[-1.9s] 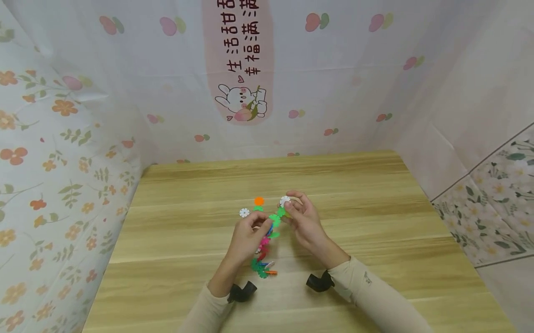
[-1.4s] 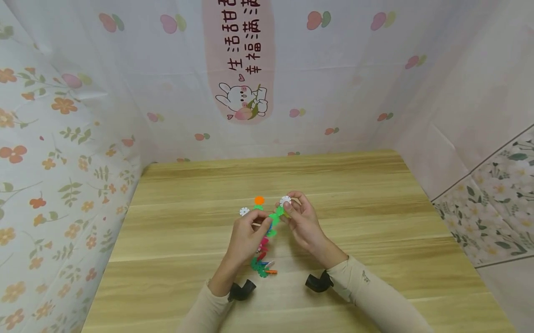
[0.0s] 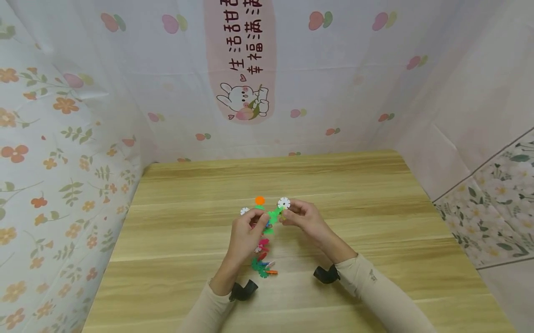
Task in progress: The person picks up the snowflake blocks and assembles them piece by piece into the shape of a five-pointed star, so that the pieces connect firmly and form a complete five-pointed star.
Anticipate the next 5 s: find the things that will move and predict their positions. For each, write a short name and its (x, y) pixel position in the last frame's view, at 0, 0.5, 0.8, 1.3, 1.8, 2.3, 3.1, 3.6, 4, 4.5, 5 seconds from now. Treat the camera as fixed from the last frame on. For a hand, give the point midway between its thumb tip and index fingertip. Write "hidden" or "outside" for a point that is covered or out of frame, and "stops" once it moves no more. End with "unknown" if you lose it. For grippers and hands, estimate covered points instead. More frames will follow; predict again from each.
multicolored snowflake block chain: (274, 218) (277, 229) (275, 237) (262, 230) (258, 229) (257, 227) (261, 227) (270, 227) (271, 229) (273, 226) (274, 233)
orange snowflake block: (259, 200) (259, 200) (259, 200) (259, 200) (260, 200) (259, 202) (274, 206) (280, 214) (279, 216) (280, 213) (273, 217)
left hand: (271, 217) (267, 215) (268, 221) (252, 218) (248, 217) (247, 214) (252, 214) (262, 213) (263, 214) (265, 212) (272, 217)
right hand: (284, 210) (280, 214) (274, 218) (277, 199) (263, 200) (262, 204) (275, 209) (281, 218) (280, 219) (280, 215) (274, 219)

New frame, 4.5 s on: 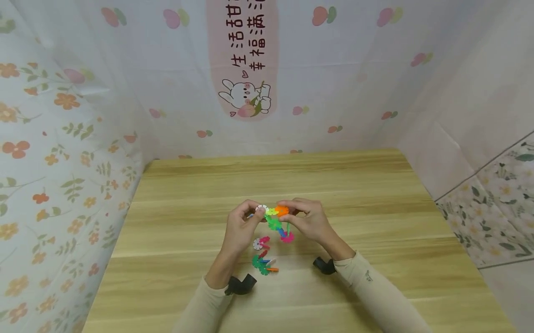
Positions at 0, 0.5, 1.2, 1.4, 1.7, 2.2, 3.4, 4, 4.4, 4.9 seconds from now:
multicolored snowflake block chain: (275, 224) (275, 231) (250, 223) (249, 222) (248, 223) (236, 226) (242, 223) (241, 221) (240, 221) (253, 222)
orange snowflake block: (282, 211) (275, 215) (245, 209) (244, 209) (243, 209) (232, 212) (239, 208) (235, 206) (236, 206) (256, 207)
white, pink and red snowflake cluster: (262, 243) (262, 243) (262, 243) (262, 243) (262, 243) (262, 243) (267, 240) (266, 226) (271, 216) (271, 196)
left hand: (267, 210) (273, 215) (246, 209) (244, 209) (243, 209) (233, 212) (239, 209) (237, 211) (238, 210) (256, 209)
right hand: (281, 214) (275, 217) (279, 210) (276, 213) (266, 212) (262, 226) (276, 242) (268, 234) (272, 222) (273, 197)

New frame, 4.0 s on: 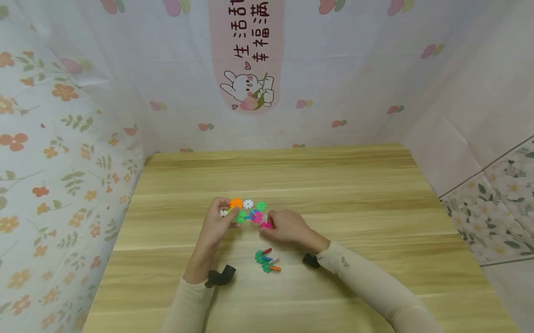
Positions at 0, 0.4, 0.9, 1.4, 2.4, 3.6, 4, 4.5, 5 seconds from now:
multicolored snowflake block chain: (242, 217) (241, 217) (254, 219) (254, 218) (261, 222) (266, 238) (253, 236) (256, 233) (261, 230)
orange snowflake block: (236, 203) (238, 203) (258, 205) (259, 205) (263, 205) (257, 226) (242, 224) (246, 222) (252, 221)
white, pink and red snowflake cluster: (268, 222) (273, 212) (274, 192) (271, 193) (273, 196) (254, 212) (239, 210) (243, 207) (249, 206)
left hand: (238, 207) (239, 206) (258, 206) (257, 204) (262, 206) (254, 211) (239, 210) (244, 207) (250, 203)
right hand: (269, 230) (274, 218) (275, 194) (274, 193) (271, 199) (263, 208) (268, 201) (264, 208) (274, 205)

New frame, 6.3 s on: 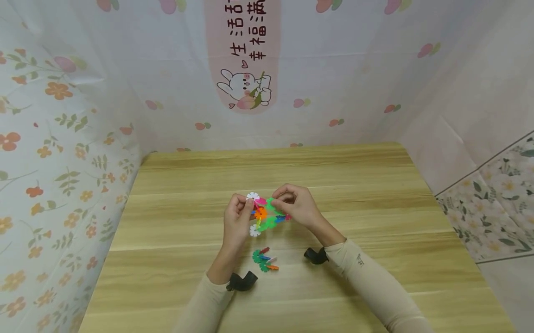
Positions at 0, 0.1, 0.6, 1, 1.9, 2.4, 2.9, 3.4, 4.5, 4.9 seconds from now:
multicolored snowflake block chain: (270, 223) (271, 223) (276, 221) (279, 225) (274, 225) (249, 220) (249, 220) (251, 220) (263, 233) (254, 232)
orange snowflake block: (260, 214) (261, 214) (264, 215) (267, 218) (262, 217) (240, 214) (240, 213) (242, 213) (257, 224) (248, 223)
white, pink and red snowflake cluster: (256, 201) (256, 201) (256, 201) (257, 205) (254, 203) (229, 199) (231, 198) (233, 197) (255, 205) (244, 205)
light green snowflake block: (270, 203) (271, 203) (272, 201) (273, 205) (268, 204) (246, 201) (247, 201) (249, 200) (268, 213) (257, 213)
teal, blue and red snowflake cluster: (261, 254) (261, 254) (261, 254) (261, 254) (261, 254) (261, 254) (262, 255) (260, 258) (286, 200) (259, 225)
left hand: (253, 201) (254, 202) (256, 204) (257, 208) (260, 200) (241, 197) (241, 196) (243, 196) (264, 210) (255, 209)
right hand: (275, 201) (275, 201) (275, 198) (275, 200) (272, 200) (275, 231) (268, 262) (266, 258) (290, 201) (283, 202)

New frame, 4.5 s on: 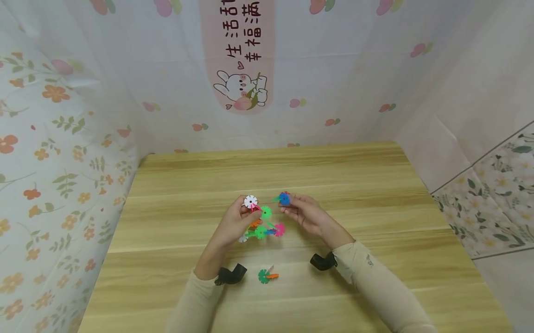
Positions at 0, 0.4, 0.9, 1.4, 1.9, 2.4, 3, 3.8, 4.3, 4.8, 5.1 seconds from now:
multicolored snowflake block chain: (260, 232) (251, 231) (240, 233) (244, 237) (254, 234) (259, 223) (262, 219) (268, 222) (273, 233) (244, 223) (243, 215)
orange snowflake block: (255, 224) (245, 223) (235, 224) (240, 227) (247, 216) (248, 210) (249, 208) (253, 212) (260, 232) (231, 228) (230, 220)
white, pink and red snowflake cluster: (252, 204) (241, 204) (234, 205) (240, 207) (250, 205) (248, 199) (248, 197) (251, 202) (239, 209) (228, 216) (222, 220)
light green snowflake block: (265, 213) (254, 213) (247, 214) (251, 219) (262, 215) (262, 205) (263, 200) (265, 202) (264, 220) (232, 216) (230, 209)
teal, blue and red snowflake cluster: (283, 199) (257, 224) (257, 224) (260, 221) (276, 203) (276, 202) (275, 194) (276, 195) (268, 205) (232, 200) (226, 194)
left hand: (261, 209) (252, 209) (243, 212) (247, 214) (258, 213) (259, 204) (259, 200) (265, 205) (263, 209) (233, 205) (230, 200)
right hand: (288, 201) (281, 202) (260, 222) (262, 225) (284, 201) (283, 198) (278, 192) (275, 195) (270, 202) (259, 200) (250, 214)

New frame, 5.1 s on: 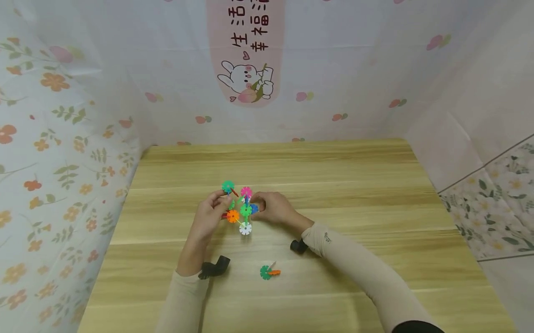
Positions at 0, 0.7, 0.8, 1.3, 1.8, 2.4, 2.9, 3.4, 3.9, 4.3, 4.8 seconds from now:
multicolored snowflake block chain: (246, 211) (253, 216) (254, 217) (256, 215) (261, 214) (259, 216) (263, 217) (264, 222) (279, 225) stops
orange snowflake block: (233, 216) (239, 221) (241, 222) (244, 221) (248, 220) (246, 221) (250, 223) (251, 225) (266, 229) (263, 224) (267, 224)
white, pink and red snowflake cluster: (224, 216) (231, 218) (232, 219) (234, 220) (239, 218) (237, 219) (241, 222) (242, 224) (257, 226) stops
light green snowflake block: (233, 204) (240, 209) (242, 210) (241, 210) (245, 209) (242, 211) (247, 212) (249, 214) (265, 218) (261, 211) (264, 211)
teal, blue and red snowflake cluster: (229, 190) (239, 192) (241, 193) (238, 194) (241, 192) (240, 193) (246, 194) (248, 196) (265, 200) (259, 194) (262, 194)
blue snowflake block: (255, 209) (265, 208) (268, 215) (273, 214) (274, 216) (277, 219) (279, 218) (284, 204) (277, 194) (279, 203) (278, 205)
left hand: (233, 195) (242, 199) (243, 200) (243, 201) (249, 196) (248, 199) (254, 200) (256, 204) (271, 207) (266, 198) (269, 198)
right hand: (253, 210) (266, 211) (271, 208) (271, 217) (277, 218) (277, 219) (281, 219) (284, 206) (277, 196) (279, 204) (277, 208)

